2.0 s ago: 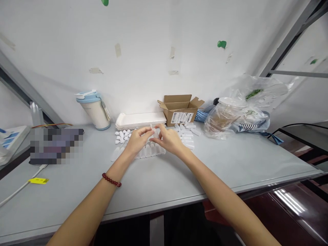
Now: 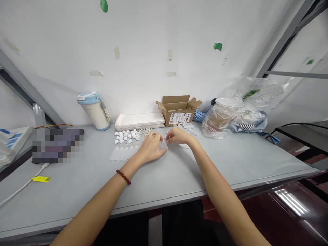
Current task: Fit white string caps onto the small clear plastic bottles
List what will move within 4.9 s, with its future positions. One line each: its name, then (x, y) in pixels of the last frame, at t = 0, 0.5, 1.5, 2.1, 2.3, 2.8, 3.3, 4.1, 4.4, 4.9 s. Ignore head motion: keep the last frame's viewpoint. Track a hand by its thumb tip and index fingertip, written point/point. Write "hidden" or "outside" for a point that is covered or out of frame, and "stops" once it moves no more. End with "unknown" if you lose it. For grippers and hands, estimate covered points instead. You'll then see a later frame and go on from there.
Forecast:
small clear plastic bottle: hidden hidden (182, 139) (170, 132) (168, 129) (159, 133) (155, 132) (153, 133) (154, 132) (159, 134)
left hand: (166, 148)/(163, 142) (166, 151)/(164, 143) (148, 131)/(149, 131) (144, 136)/(148, 136) (146, 136)/(149, 136) (148, 131)/(147, 130) (152, 130)/(150, 129) (152, 128)/(153, 129) (152, 132)/(151, 126) (161, 138)/(162, 129)
right hand: (169, 142)/(166, 143) (172, 143)/(165, 143) (183, 147)/(182, 140) (171, 136)/(171, 136) (168, 132)/(168, 130) (159, 135)/(160, 134) (154, 135)/(154, 133) (151, 134)/(150, 126) (153, 133)/(154, 128) (158, 133)/(161, 131)

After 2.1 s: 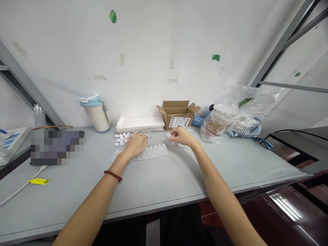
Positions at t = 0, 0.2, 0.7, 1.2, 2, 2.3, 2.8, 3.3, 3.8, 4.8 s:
small clear plastic bottle: (170, 135) (168, 132) (159, 136) (155, 135) (154, 136) (155, 135) (160, 137) (166, 143) (169, 147) (168, 148)
left hand: (145, 139)/(148, 139) (146, 139)/(149, 139) (149, 134)/(148, 132) (154, 133)/(151, 132) (153, 131)/(154, 132) (153, 135)/(152, 128) (162, 141)/(163, 132) (169, 149)/(171, 140) (170, 153)/(171, 142) (143, 137)/(147, 134)
right hand: (171, 139)/(171, 138) (168, 135)/(168, 133) (159, 138)/(160, 137) (154, 138)/(155, 136) (152, 137)/(152, 128) (154, 136)/(155, 131) (159, 135)/(161, 134) (167, 141)/(171, 145) (172, 143)/(172, 147) (180, 136)/(172, 134)

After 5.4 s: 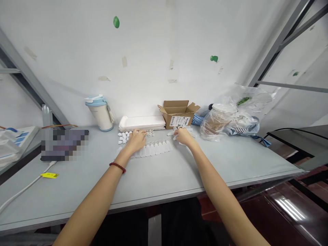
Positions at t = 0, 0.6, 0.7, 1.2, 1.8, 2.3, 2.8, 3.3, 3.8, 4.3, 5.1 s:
small clear plastic bottle: (175, 137) (168, 131) (163, 132) (162, 131) (162, 131) (161, 132) (159, 134) (158, 134) (158, 134) (158, 133) (160, 136)
left hand: (143, 138)/(148, 135) (146, 137)/(152, 130) (148, 137)/(153, 129) (149, 138)/(156, 131) (148, 137)/(155, 132) (147, 136)/(153, 130) (148, 136)/(154, 131) (150, 138)/(157, 134) (151, 138)/(157, 134) (152, 136)/(156, 130) (162, 140)/(161, 130)
right hand: (179, 137)/(174, 135) (169, 134)/(166, 131) (164, 134)/(162, 131) (162, 134)/(160, 130) (162, 134)/(161, 129) (160, 137)/(159, 131) (159, 138)/(157, 130) (159, 139)/(156, 130) (158, 139)/(157, 133) (157, 134)/(156, 132) (157, 130)/(155, 136)

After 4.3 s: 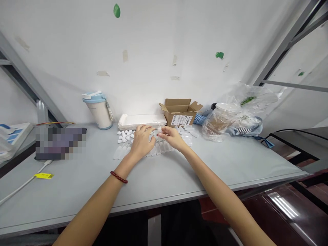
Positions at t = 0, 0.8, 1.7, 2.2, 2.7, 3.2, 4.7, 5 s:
small clear plastic bottle: (159, 132) (161, 135) (162, 136) (161, 135) (161, 135) (160, 135) (174, 143) (173, 144)
left hand: (153, 136)/(157, 129) (163, 140)/(163, 130) (165, 142)/(163, 128) (163, 140)/(161, 128) (163, 140)/(161, 129) (164, 140)/(161, 129) (177, 148)/(176, 141) (177, 149)/(175, 141)
right hand: (158, 134)/(157, 132) (159, 129)/(156, 135) (159, 130)/(159, 139) (159, 133)/(157, 129) (159, 133)/(158, 133) (159, 134)/(158, 135) (176, 138)/(175, 141) (176, 139)/(176, 143)

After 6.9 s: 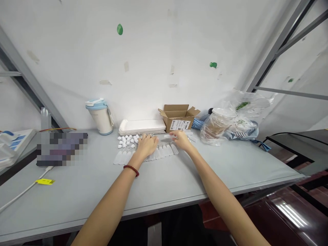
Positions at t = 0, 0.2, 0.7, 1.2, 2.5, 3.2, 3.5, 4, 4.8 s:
small clear plastic bottle: (169, 137) (170, 137) (166, 134) (164, 134) (164, 136) (162, 136) (163, 135) stops
white string cap: hidden hidden (148, 127) (150, 133) (156, 132) (159, 132) (161, 130) (165, 129) hidden
left hand: (158, 138)/(157, 139) (156, 137)/(155, 143) (144, 127)/(149, 126) (146, 135)/(148, 138) (152, 134)/(157, 132) (155, 136)/(162, 134) (157, 137)/(163, 132) (161, 138)/(169, 131) (150, 134)/(154, 133)
right hand: (173, 139)/(168, 135) (173, 138)/(168, 135) (169, 136)/(165, 134) (167, 137)/(163, 134) (164, 138)/(161, 135) (164, 139)/(161, 136) (165, 137)/(163, 135) (163, 134)/(163, 129) (164, 136)/(163, 128)

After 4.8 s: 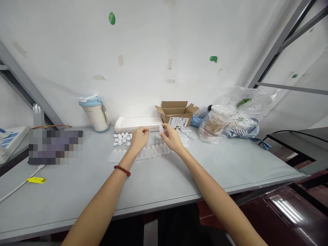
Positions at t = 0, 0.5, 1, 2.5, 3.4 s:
small clear plastic bottle: (161, 131) (168, 127) (157, 134) (161, 131) (161, 135)
left hand: (147, 132)/(150, 131) (163, 139)/(163, 144) (151, 136)/(157, 130) (156, 136)/(162, 130) (163, 137)/(164, 130)
right hand: (160, 133)/(160, 126) (166, 130)/(166, 125) (156, 138)/(155, 133) (160, 134)/(160, 128) (163, 135)/(161, 130)

